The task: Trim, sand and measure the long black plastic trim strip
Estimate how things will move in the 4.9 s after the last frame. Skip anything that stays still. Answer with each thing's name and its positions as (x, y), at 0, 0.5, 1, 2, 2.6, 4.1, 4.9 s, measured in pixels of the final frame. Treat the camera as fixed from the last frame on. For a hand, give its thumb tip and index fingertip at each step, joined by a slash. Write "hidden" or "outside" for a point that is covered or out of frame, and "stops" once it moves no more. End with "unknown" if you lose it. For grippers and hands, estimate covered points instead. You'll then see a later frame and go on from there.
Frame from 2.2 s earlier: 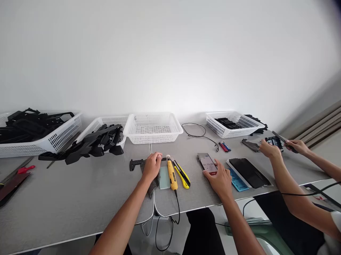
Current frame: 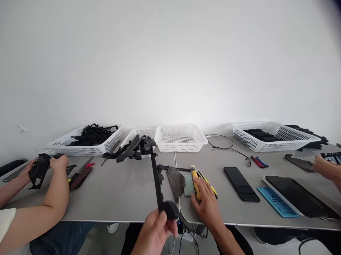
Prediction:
long black plastic trim strip: (158, 186) (171, 233) (169, 219) (172, 211) (171, 217) (170, 219) (170, 220)
dark grey caliper: (173, 169) (173, 169) (173, 169) (182, 158) (186, 179) (184, 174) (182, 175)
right hand: (193, 193)/(191, 179) (160, 247)/(162, 229) (172, 229)/(176, 234) (197, 163)/(196, 165) (202, 180)/(200, 183) (190, 177)/(182, 172) (186, 177)/(179, 172)

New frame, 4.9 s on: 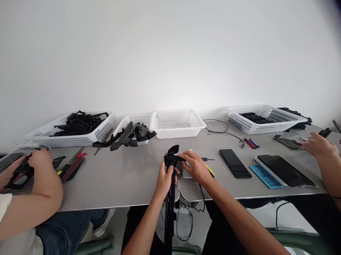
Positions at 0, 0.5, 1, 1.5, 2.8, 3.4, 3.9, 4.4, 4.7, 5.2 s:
dark grey caliper: (181, 159) (181, 159) (181, 159) (181, 159) (185, 177) (180, 169) stops
left hand: (175, 163)/(172, 166) (175, 164)/(172, 166) (175, 164)/(172, 166) (175, 164)/(172, 166) (165, 162)/(167, 160) (165, 157)/(170, 158) (167, 158)/(173, 156) stops
right hand: (184, 161)/(177, 156) (183, 161)/(177, 156) (183, 161)/(177, 156) (183, 161)/(176, 156) (188, 178)/(181, 173) (181, 170)/(175, 165) (183, 169)/(175, 163) (183, 170)/(175, 164) (183, 171)/(176, 163) (188, 171)/(182, 163)

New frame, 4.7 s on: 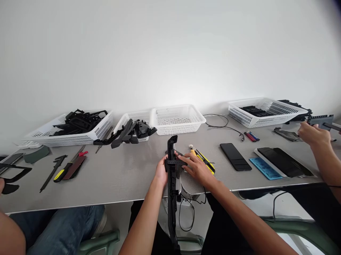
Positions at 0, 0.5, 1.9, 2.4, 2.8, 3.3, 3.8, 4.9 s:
dark grey caliper: (181, 162) (183, 162) (183, 163) (183, 162) (183, 163) (183, 163) (183, 162) (185, 195)
left hand: (169, 154)/(175, 152) (169, 154)/(174, 153) (169, 155)/(176, 154) (169, 155)/(176, 154) (169, 155)/(176, 154) (169, 155)/(175, 154) (169, 155)/(175, 154) (163, 154)/(168, 150)
right hand: (184, 165)/(177, 159) (189, 165)/(183, 158) (188, 165)/(185, 161) (188, 165)/(185, 161) (188, 165)/(185, 161) (188, 165)/(185, 161) (188, 165)/(185, 161) (194, 199)/(189, 191)

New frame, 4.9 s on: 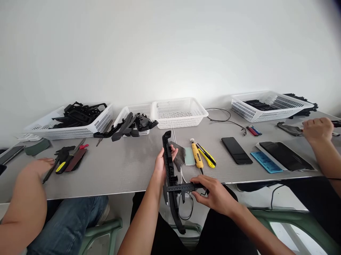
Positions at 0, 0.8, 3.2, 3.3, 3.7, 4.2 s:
long black plastic trim strip: (171, 181) (170, 159) stops
dark grey caliper: (185, 187) (183, 163) (184, 163) stops
left hand: (164, 148)/(169, 144) (169, 146)/(175, 151) (169, 146)/(175, 153) stops
right hand: (194, 190)/(189, 183) (189, 167)/(187, 161) (187, 166)/(191, 164) (187, 166)/(191, 164) (187, 163)/(190, 160) (187, 163)/(190, 161)

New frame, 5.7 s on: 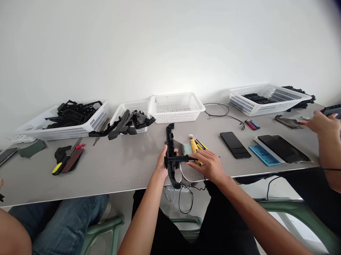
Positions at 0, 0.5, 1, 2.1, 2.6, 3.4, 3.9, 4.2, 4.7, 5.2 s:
dark grey caliper: (183, 159) (183, 158) (182, 156) (183, 156) (183, 155) (181, 161) (215, 143) (219, 131) (208, 133) (208, 131)
left hand: (167, 143)/(176, 152) (167, 143)/(175, 151) (168, 143)/(174, 150) (169, 144)/(173, 148) (168, 144)/(173, 149) (167, 143)/(173, 150) (166, 143)/(171, 144) stops
right hand: (187, 162)/(189, 159) (186, 161)/(189, 158) (185, 159)/(189, 156) (186, 159)/(190, 156) (186, 159)/(189, 156) (188, 161)/(187, 160) (214, 154)/(213, 151) (214, 142)/(213, 142) (202, 139)/(204, 139) (203, 138)/(205, 136)

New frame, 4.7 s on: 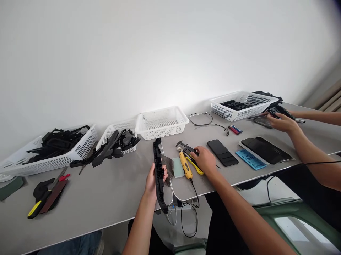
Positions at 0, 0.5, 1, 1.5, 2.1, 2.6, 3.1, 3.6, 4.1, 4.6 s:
long black plastic trim strip: (159, 176) (159, 176) (159, 176) (162, 180) (169, 193) (176, 210) stops
yellow and black utility knife: (194, 164) (194, 164) (192, 163) (195, 164) (195, 165) (196, 168) (192, 172) (193, 170) (193, 173) (195, 169)
left hand: (156, 161)/(161, 160) (156, 161)/(161, 161) (156, 161)/(161, 164) (158, 166)/(161, 161) (160, 164)/(164, 164) (174, 169)/(172, 169) (176, 169)/(175, 170) stops
right hand: (192, 151)/(194, 151) (192, 150)/(195, 148) (190, 163)/(191, 159) (197, 168)/(197, 163) (197, 170)/(196, 163) (196, 173)/(196, 165) (191, 176)/(189, 173) (193, 174)/(191, 171) (192, 175)/(191, 171) (195, 173)/(193, 170)

